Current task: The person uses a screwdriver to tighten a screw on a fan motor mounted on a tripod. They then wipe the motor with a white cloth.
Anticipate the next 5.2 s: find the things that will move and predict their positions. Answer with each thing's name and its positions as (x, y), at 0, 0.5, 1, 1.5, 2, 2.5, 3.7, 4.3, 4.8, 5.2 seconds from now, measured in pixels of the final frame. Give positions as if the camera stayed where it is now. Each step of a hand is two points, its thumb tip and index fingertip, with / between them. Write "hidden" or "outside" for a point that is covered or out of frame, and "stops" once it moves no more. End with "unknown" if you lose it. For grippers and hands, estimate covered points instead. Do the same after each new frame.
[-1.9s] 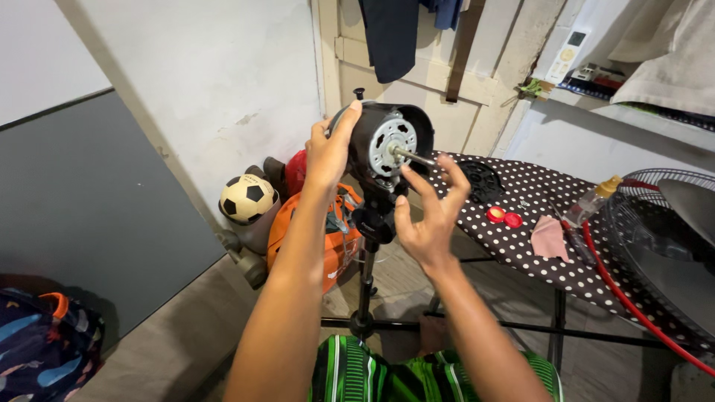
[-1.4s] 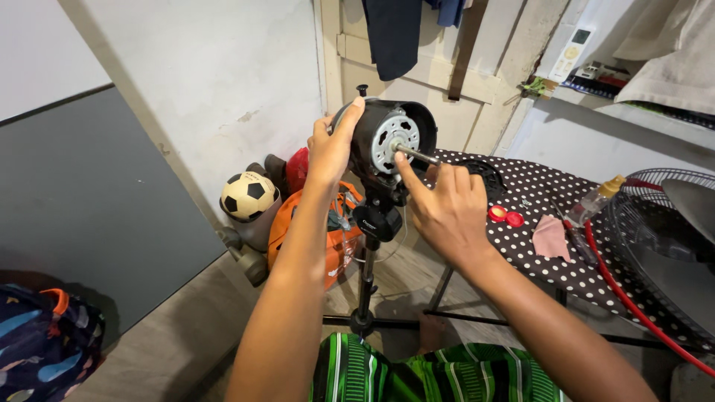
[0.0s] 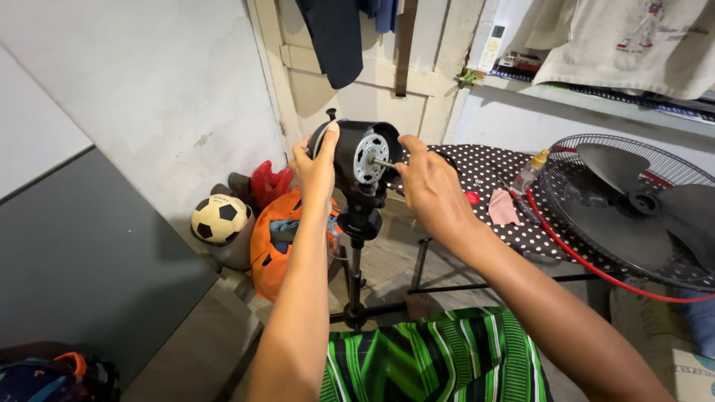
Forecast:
right hand: (400, 167)/(407, 138) (407, 187)/(395, 161) (403, 178)/(403, 147) (404, 174)/(404, 142) (410, 179)/(413, 147) (405, 170)/(413, 147) (400, 168)/(407, 134) (398, 174)/(403, 142) (396, 169)/(403, 139) (394, 163)/(400, 138)

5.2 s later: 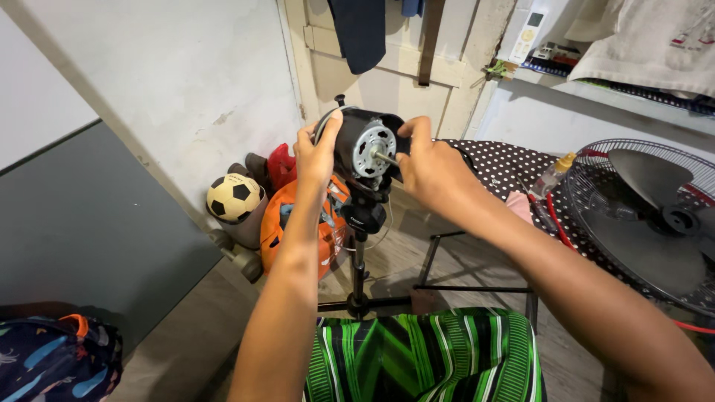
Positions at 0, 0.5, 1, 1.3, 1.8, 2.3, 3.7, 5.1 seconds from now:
right hand: (400, 157)/(409, 132) (396, 160)/(404, 137) (404, 175)/(394, 140) (400, 167)/(407, 140) (403, 158)/(415, 136) (399, 165)/(413, 135) (402, 170)/(431, 142) (396, 167)/(425, 101)

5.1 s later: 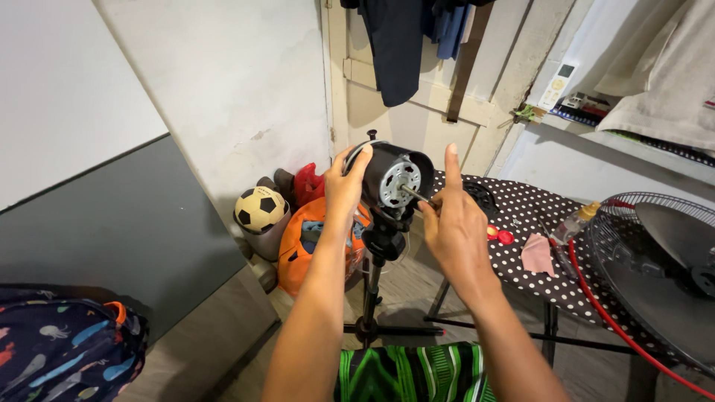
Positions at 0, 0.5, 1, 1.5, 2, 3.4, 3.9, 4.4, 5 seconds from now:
left hand: (368, 150)/(363, 148) (372, 151)/(366, 149) (369, 150)/(363, 150) (368, 150)/(362, 149) (369, 150)/(364, 149) (418, 198)/(422, 201) (415, 198)/(422, 199) (438, 217)/(416, 201) (423, 204)/(416, 204)
right hand: (423, 203)/(457, 148) (427, 203)/(467, 149) (427, 198)/(456, 147) (419, 199)/(443, 143) (420, 202)/(444, 148) (446, 133)/(421, 112) (446, 136)/(425, 115) stops

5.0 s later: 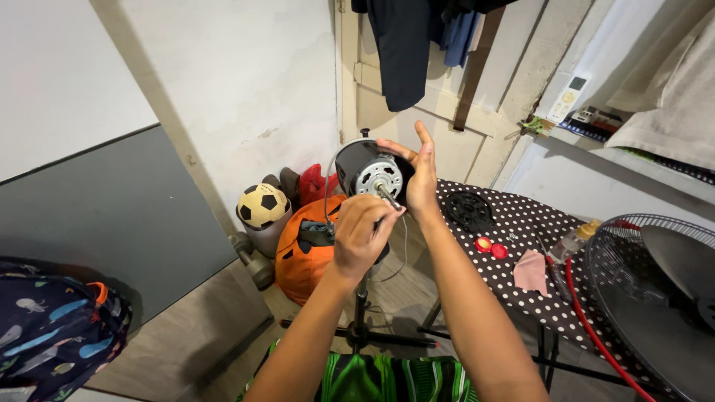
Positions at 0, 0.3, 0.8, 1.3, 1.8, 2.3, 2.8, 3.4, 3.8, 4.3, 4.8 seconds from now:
left hand: (398, 210)/(389, 210) (400, 207)/(397, 203) (394, 211)/(390, 201) (389, 211)/(385, 202) (384, 209)/(355, 155) (390, 206)/(354, 155) (397, 208)/(345, 151) (406, 207)/(345, 145) (360, 172)/(355, 134) (366, 168)/(376, 153) (370, 171)/(375, 150)
right hand: (431, 144)/(419, 120) (433, 145)/(420, 121) (433, 150)/(425, 126) (432, 153)/(426, 130) (444, 193)/(395, 182) (430, 186)/(390, 182) (416, 187)/(383, 185) (427, 196)/(387, 180) (420, 214)/(387, 187) (416, 224)/(403, 185) (411, 226)/(387, 199)

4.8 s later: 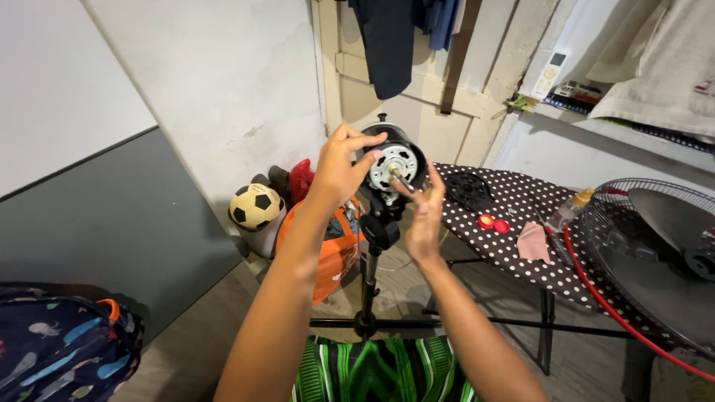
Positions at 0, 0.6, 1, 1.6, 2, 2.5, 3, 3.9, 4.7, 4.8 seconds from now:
right hand: (427, 204)/(398, 181) (444, 157)/(402, 168) (441, 156)/(400, 167) (446, 192)/(402, 170) (433, 206)/(407, 170) (393, 221)/(393, 191) (419, 217)/(403, 173) (419, 219)/(407, 175) (431, 192)/(405, 166) (429, 192)/(407, 168)

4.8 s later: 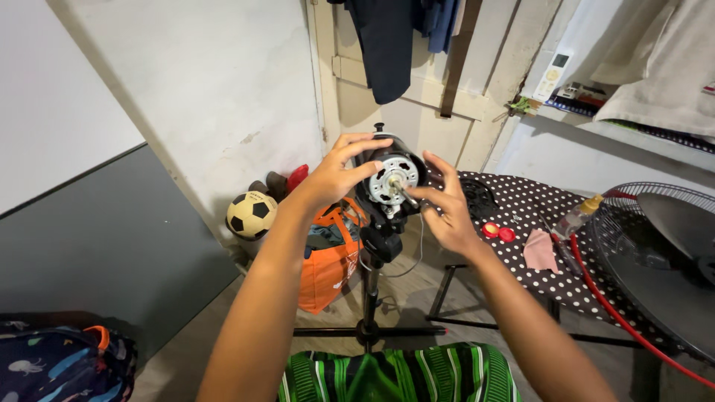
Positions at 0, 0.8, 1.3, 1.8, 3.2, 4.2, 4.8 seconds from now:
black fan motor with metal shaft: (390, 172) (386, 175) (385, 177) (385, 178) (380, 179) (384, 182) (378, 184)
left hand: (377, 168)/(388, 145) (374, 171)/(384, 148) (370, 172)/(381, 149) (371, 171)/(382, 150) (369, 172)/(378, 150) (374, 172)/(384, 148) (386, 223)/(376, 155)
right hand: (428, 208)/(405, 184) (400, 222)/(404, 188) (404, 217)/(400, 187) (416, 209)/(396, 186) (423, 204)/(396, 185) (408, 222)/(400, 176) (423, 206)/(445, 181)

